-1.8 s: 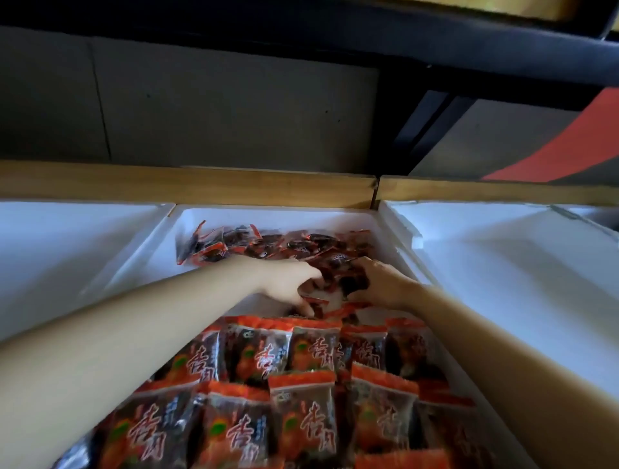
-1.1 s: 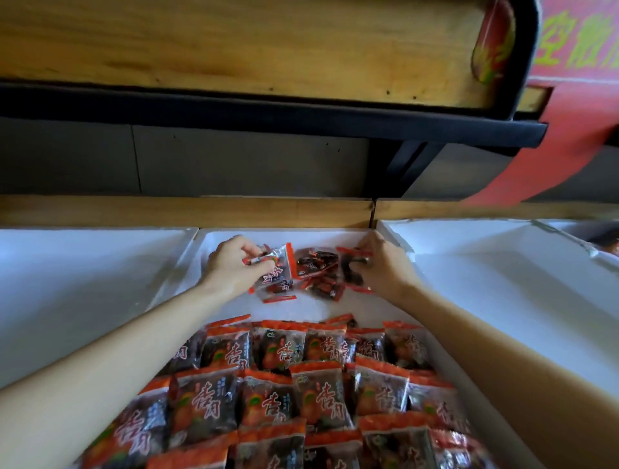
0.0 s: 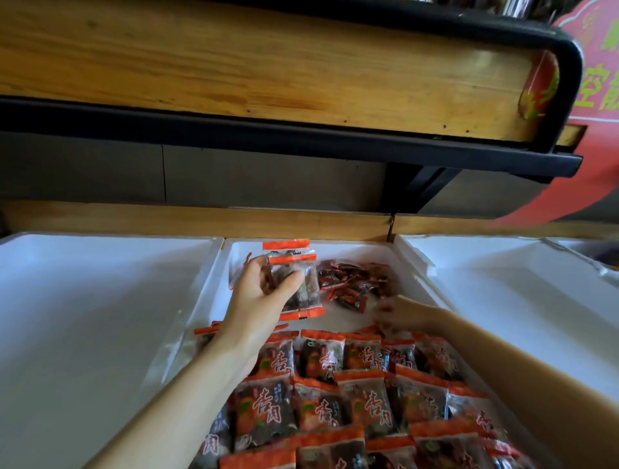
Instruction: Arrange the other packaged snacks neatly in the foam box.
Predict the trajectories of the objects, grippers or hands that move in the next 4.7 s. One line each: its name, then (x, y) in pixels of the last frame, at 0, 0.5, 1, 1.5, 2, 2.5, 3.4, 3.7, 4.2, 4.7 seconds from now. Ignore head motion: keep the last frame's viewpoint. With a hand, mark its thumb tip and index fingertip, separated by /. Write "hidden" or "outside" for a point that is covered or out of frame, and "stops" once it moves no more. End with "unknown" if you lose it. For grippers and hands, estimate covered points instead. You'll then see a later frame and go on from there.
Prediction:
stack of red-edged snack packets: (293, 282) (289, 285) (278, 283) (271, 262) (270, 269) (269, 271) (235, 296) (228, 285) stops
red-edged snack packet: (375, 327) (370, 314) (311, 277) hidden hidden hidden hidden hidden hidden hidden
red-edged snack packet: (348, 299) (348, 299) (348, 299) (348, 299) (344, 312) (345, 311) (269, 288) hidden hidden hidden
left hand: (300, 270)/(296, 261) (296, 270)/(289, 265) (281, 253)/(286, 260) (287, 252)/(268, 244) (284, 258)/(262, 249) (284, 262)/(263, 256) (218, 248)/(226, 268) (251, 275)/(234, 270) (249, 270)/(223, 264) (249, 271)/(223, 266)
right hand: (370, 314)/(377, 326) (360, 297)/(369, 304) (301, 251)/(304, 253) (323, 254)/(320, 263) (344, 313)/(334, 318) (335, 328)/(336, 304) (248, 267)/(258, 267) (259, 236)/(251, 252) (353, 304)/(340, 294) (340, 323)/(350, 293)

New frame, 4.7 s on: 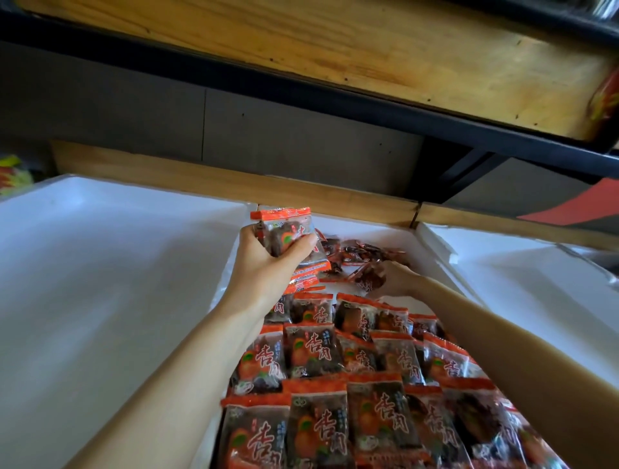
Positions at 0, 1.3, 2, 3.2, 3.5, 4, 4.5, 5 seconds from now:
stack of red-edged snack packets: (290, 243) (329, 265) (327, 268) (362, 281) (349, 277) (354, 281) (349, 287) (367, 299)
red-edged snack packet: (369, 278) (435, 313) (408, 310) (429, 317) stops
red-edged snack packet: hidden hidden hidden (402, 251) (467, 298) (455, 329) stops
red-edged snack packet: hidden hidden hidden hidden hidden hidden (390, 288) (498, 357)
left hand: (312, 230)/(284, 223) (354, 257)/(328, 240) (353, 261)/(329, 245) (387, 287)/(359, 262) (374, 283)/(351, 261) (379, 287)/(355, 265) (411, 313)/(372, 269) (406, 302)/(356, 254)
right hand: (363, 295)/(373, 270) (423, 295)/(416, 303) (394, 315)/(380, 294) (417, 268)/(409, 271) (487, 305)/(493, 314) (455, 313)/(472, 323) (392, 287)/(384, 302) (500, 348)/(506, 351)

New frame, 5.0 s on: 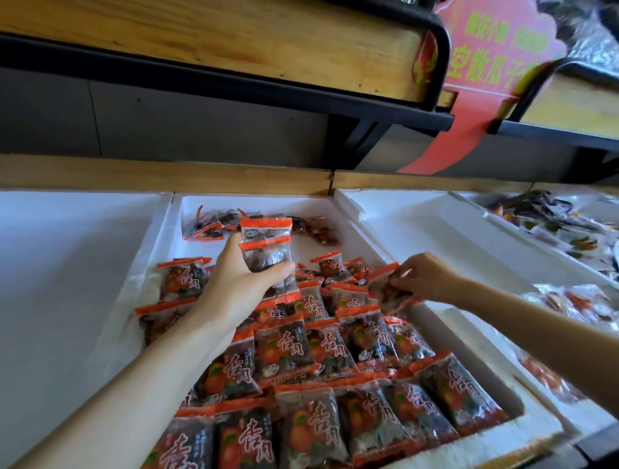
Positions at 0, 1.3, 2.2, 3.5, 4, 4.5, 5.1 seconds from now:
stack of red-edged snack packets: (268, 259) (301, 254) (269, 240) (294, 275) (344, 278) (334, 265) (275, 281)
red-edged snack packet: (390, 288) hidden (383, 302) stops
red-edged snack packet: hidden (338, 227) (362, 235) (343, 265) (387, 267) (364, 269) (321, 267)
left hand: (296, 254)/(257, 222) (301, 228)/(306, 228) (272, 229)/(268, 216) (292, 281)/(287, 257) (357, 286)/(353, 263) (333, 268)/(337, 250) (289, 268)/(281, 267)
right hand: (390, 280)/(397, 282) (321, 242)/(332, 219) (357, 232)/(357, 217) (337, 240)/(324, 239) (385, 243)/(380, 248) (363, 255)/(354, 245) (303, 269)/(305, 267)

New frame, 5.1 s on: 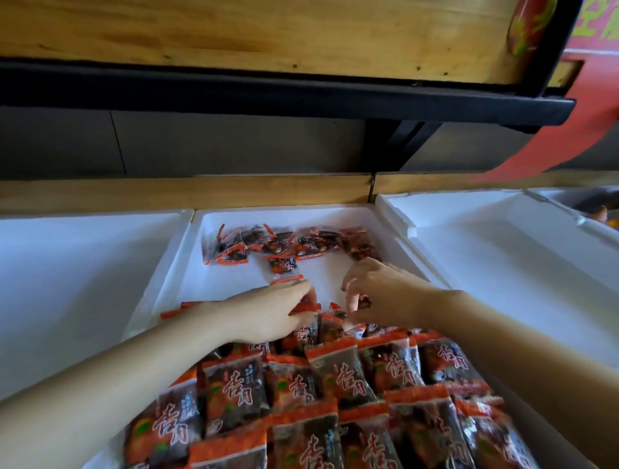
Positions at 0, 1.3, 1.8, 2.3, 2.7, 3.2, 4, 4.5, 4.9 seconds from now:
bunch of red-edged snack packets: (282, 267) (282, 267) (287, 268) (278, 283) (271, 279) (215, 234) (184, 235) (140, 251) (119, 282)
red-edged snack packet: hidden hidden (354, 243) (357, 250) (345, 236) (226, 218) hidden hidden hidden
red-edged snack packet: hidden hidden hidden hidden hidden hidden (254, 244) (211, 223) (135, 264)
left hand: (319, 312)/(310, 307) (324, 311)/(304, 309) (295, 269)/(296, 257) (281, 294)/(292, 271) (273, 296)/(276, 272) (205, 202)/(224, 213) (187, 227)/(180, 220) (142, 236)/(145, 234) (99, 229)/(142, 246)
right hand: (337, 314)/(339, 308) (328, 299)/(330, 301) (355, 255)/(353, 227) (354, 250)/(358, 249) (334, 235)/(335, 234) (235, 233)/(231, 196) (251, 250)/(268, 229) (217, 205)/(216, 213) (114, 245)/(125, 245)

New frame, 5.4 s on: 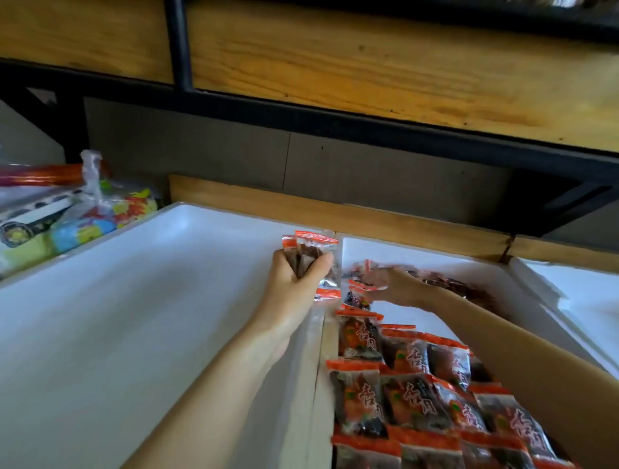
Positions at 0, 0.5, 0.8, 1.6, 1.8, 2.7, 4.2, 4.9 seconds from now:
bunch of red-edged snack packets: (314, 265) (313, 271) (320, 273) (346, 289) (354, 293) (356, 304) (362, 312) (392, 313)
red-edged snack packet: (357, 300) (361, 301) (376, 296) (409, 343) (409, 343) (409, 343) (409, 343) hidden
left hand: (328, 251)/(314, 251) (328, 255)/(313, 259) (335, 258)/(320, 261) (367, 277)/(352, 280) (379, 285)/(356, 283) (333, 251)/(380, 268) (384, 299)/(376, 288) (403, 288)/(404, 290)
right hand: (362, 292)/(359, 283) (362, 308)/(372, 305) (371, 284)/(382, 292) (395, 308)/(392, 292) (387, 287)/(385, 270) (377, 302)/(363, 272) (435, 334)/(427, 330) (391, 333)/(408, 293)

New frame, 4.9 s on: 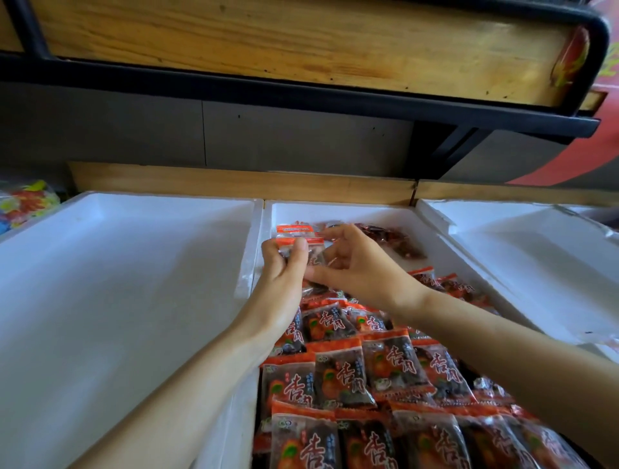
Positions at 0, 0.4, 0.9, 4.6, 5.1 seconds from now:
bunch of red-edged snack packets: (298, 253) (310, 257) (333, 265) hidden hidden
red-edged snack packet: (314, 263) (405, 236) (411, 252) hidden hidden
left hand: (302, 230)/(307, 233) (318, 256)/(321, 244) (334, 269)/(334, 252) (365, 188)/(373, 195) unknown
right hand: (297, 269)/(312, 236) (403, 230)/(405, 227) (393, 260)/(398, 244) (366, 197)/(357, 191) (384, 250)/(378, 237)

